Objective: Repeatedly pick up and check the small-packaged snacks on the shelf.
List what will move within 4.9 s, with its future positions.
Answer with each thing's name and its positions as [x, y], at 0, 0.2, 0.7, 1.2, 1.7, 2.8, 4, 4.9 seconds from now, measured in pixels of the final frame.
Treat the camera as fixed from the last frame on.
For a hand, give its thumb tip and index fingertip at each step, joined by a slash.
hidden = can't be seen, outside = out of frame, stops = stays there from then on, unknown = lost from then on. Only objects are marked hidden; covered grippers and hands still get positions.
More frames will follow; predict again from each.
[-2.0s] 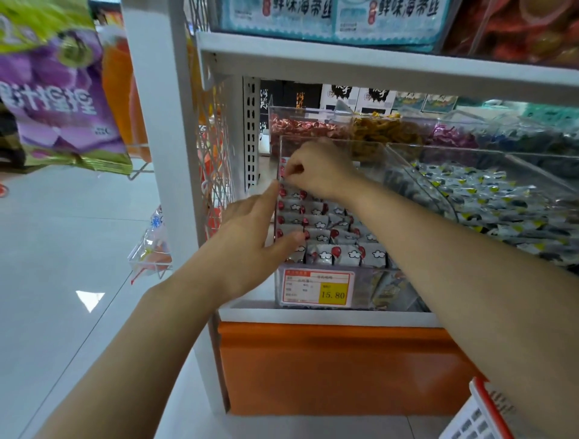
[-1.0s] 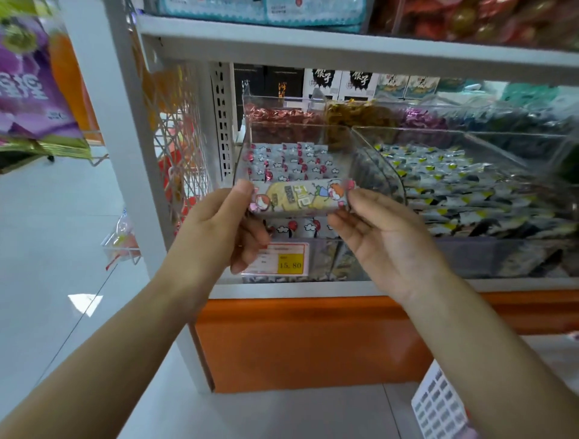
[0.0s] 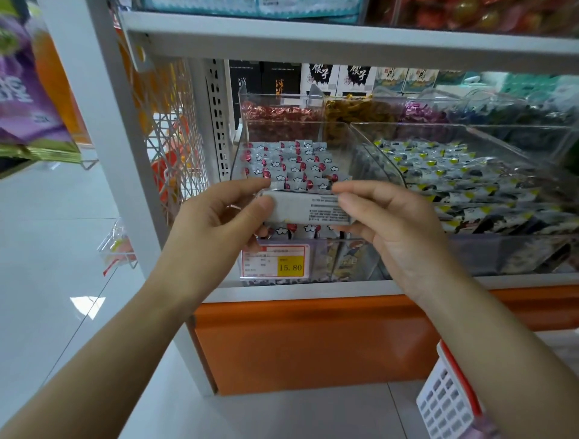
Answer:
small white and yellow cartoon snack packet: [306, 208] [306, 220] [305, 233] [306, 232] [308, 234] [311, 208] hidden hidden
left hand: [268, 197]/[275, 177] [281, 215]/[286, 196] [286, 211]/[272, 231] [294, 227]/[283, 218] [289, 227]/[292, 209] [273, 186]/[269, 182] [262, 198]/[238, 145] [241, 161]/[220, 128]
right hand: [339, 200]/[329, 189] [339, 202]/[332, 199] [325, 208]/[326, 213] [327, 205]/[329, 220] [346, 223]/[335, 230] [339, 203]/[329, 206] [252, 174]/[265, 190] [336, 127]/[331, 130]

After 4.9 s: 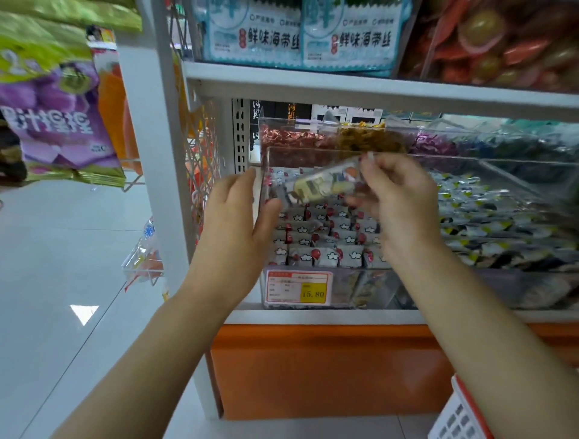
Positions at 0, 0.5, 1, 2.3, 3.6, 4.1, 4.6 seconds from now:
small white and yellow cartoon snack packet: [319, 185] [335, 239] [335, 236] [339, 284] [333, 251] [310, 169] [272, 196]
left hand: [275, 193]/[255, 160] [280, 223]/[295, 246] [284, 223]/[296, 247] [320, 268]/[311, 287] [313, 238]/[307, 251] [299, 239]/[267, 180] [296, 236]/[266, 178]
right hand: [363, 163]/[359, 167] [389, 249]/[376, 240] [385, 243]/[374, 237] [361, 253]/[359, 262] [365, 246]/[346, 237] [319, 154]/[325, 148] [271, 194]/[266, 203]

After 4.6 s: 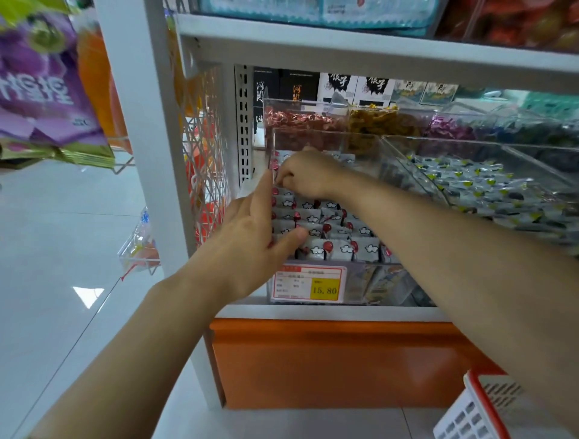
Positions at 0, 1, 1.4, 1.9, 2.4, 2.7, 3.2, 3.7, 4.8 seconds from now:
small white and yellow cartoon snack packet: hidden [306, 146] [364, 224] [347, 227] [361, 228] [367, 236] [377, 259] [360, 278] [354, 263]
left hand: [307, 226]/[273, 161] [285, 208]/[256, 152] [303, 213]/[318, 229] [281, 210]/[293, 249] [306, 230]/[322, 218] [309, 243]/[347, 216] [353, 259]/[356, 230] [344, 249]/[318, 277] [321, 244]/[331, 236]
right hand: [277, 179]/[271, 189] [335, 128]/[332, 127] [416, 213]/[420, 227] [412, 243]/[399, 226] [420, 227]/[416, 227] [412, 232]/[415, 227] [401, 234]/[409, 252] [387, 243]/[388, 260] [401, 257]/[380, 263]

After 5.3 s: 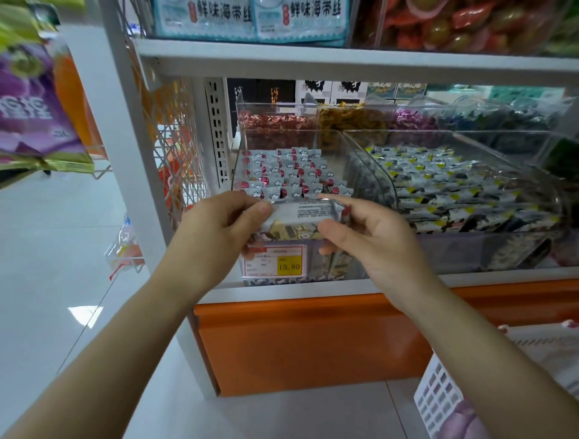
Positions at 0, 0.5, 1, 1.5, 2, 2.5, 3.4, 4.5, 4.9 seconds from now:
small white and yellow cartoon snack packet: [298, 219] [318, 154] [318, 153] [284, 139] [255, 158] hidden hidden hidden hidden
small white and yellow cartoon snack packet: hidden hidden hidden hidden hidden hidden [307, 167] [317, 212] [314, 234]
left hand: [266, 199]/[272, 213] [267, 171]/[261, 159] [287, 174]/[270, 163] [282, 170]/[275, 176] [264, 188]/[242, 143] [275, 197]/[247, 149] [255, 176]/[244, 158] [262, 216]/[289, 198] [292, 224]/[299, 207]
right hand: [324, 222]/[316, 192] [332, 140]/[340, 133] [329, 139]/[338, 135] [292, 125]/[298, 126] [242, 163]/[249, 154] [259, 142]/[254, 149] [351, 155]/[345, 155] [359, 205]/[351, 194] [340, 225]/[337, 218]

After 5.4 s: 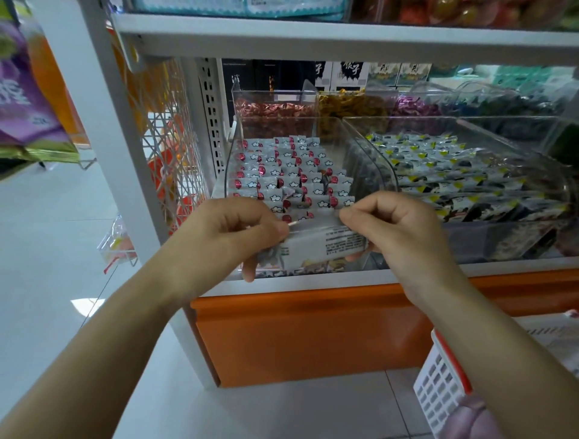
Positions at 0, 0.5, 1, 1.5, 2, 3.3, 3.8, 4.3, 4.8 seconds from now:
small white and yellow cartoon snack packet: [313, 243] [307, 230] [310, 238] [298, 202] [276, 120] hidden hidden hidden hidden
small white and yellow cartoon snack packet: hidden hidden hidden hidden hidden [269, 112] [312, 175] [309, 180] [310, 198]
left hand: [289, 226]/[282, 250] [286, 233]/[290, 218] [276, 224]/[285, 210] [265, 188]/[264, 182] [259, 184]/[233, 141] [250, 173]/[227, 131] [262, 160]/[275, 207] [255, 159]/[267, 199] [275, 184]/[287, 172]
right hand: [339, 211]/[339, 223] [336, 213]/[333, 224] [348, 230]/[335, 234] [330, 202]/[326, 170] [285, 101]/[292, 99] [290, 85]/[291, 89] [362, 164]/[351, 167] [359, 177]/[349, 174] [343, 182]/[335, 184]

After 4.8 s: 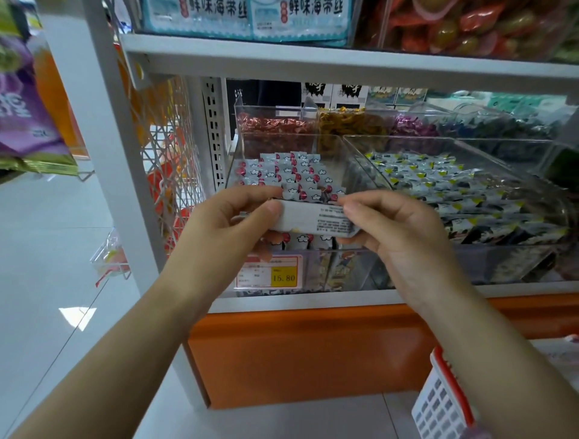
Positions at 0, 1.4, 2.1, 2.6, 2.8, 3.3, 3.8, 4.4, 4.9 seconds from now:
small white and yellow cartoon snack packet: [309, 218] [310, 233] [313, 158] [258, 144] [254, 151] hidden hidden hidden hidden
small white and yellow cartoon snack packet: hidden hidden hidden hidden hidden hidden [265, 240] [287, 206] [309, 219]
left hand: [274, 203]/[287, 191] [286, 218]/[295, 209] [259, 167]/[241, 138] [261, 181]/[243, 145] [260, 183]/[243, 147] [253, 173]/[243, 154] [252, 231]/[255, 200] [254, 226]/[249, 201] [251, 212]/[276, 225]
right hand: [343, 203]/[335, 204] [344, 215]/[333, 228] [326, 144]/[330, 144] [256, 124]/[267, 112] [250, 142]/[255, 137] [280, 146]/[269, 144] [254, 230]/[257, 224] [309, 170]/[303, 175] [361, 212]/[354, 199]

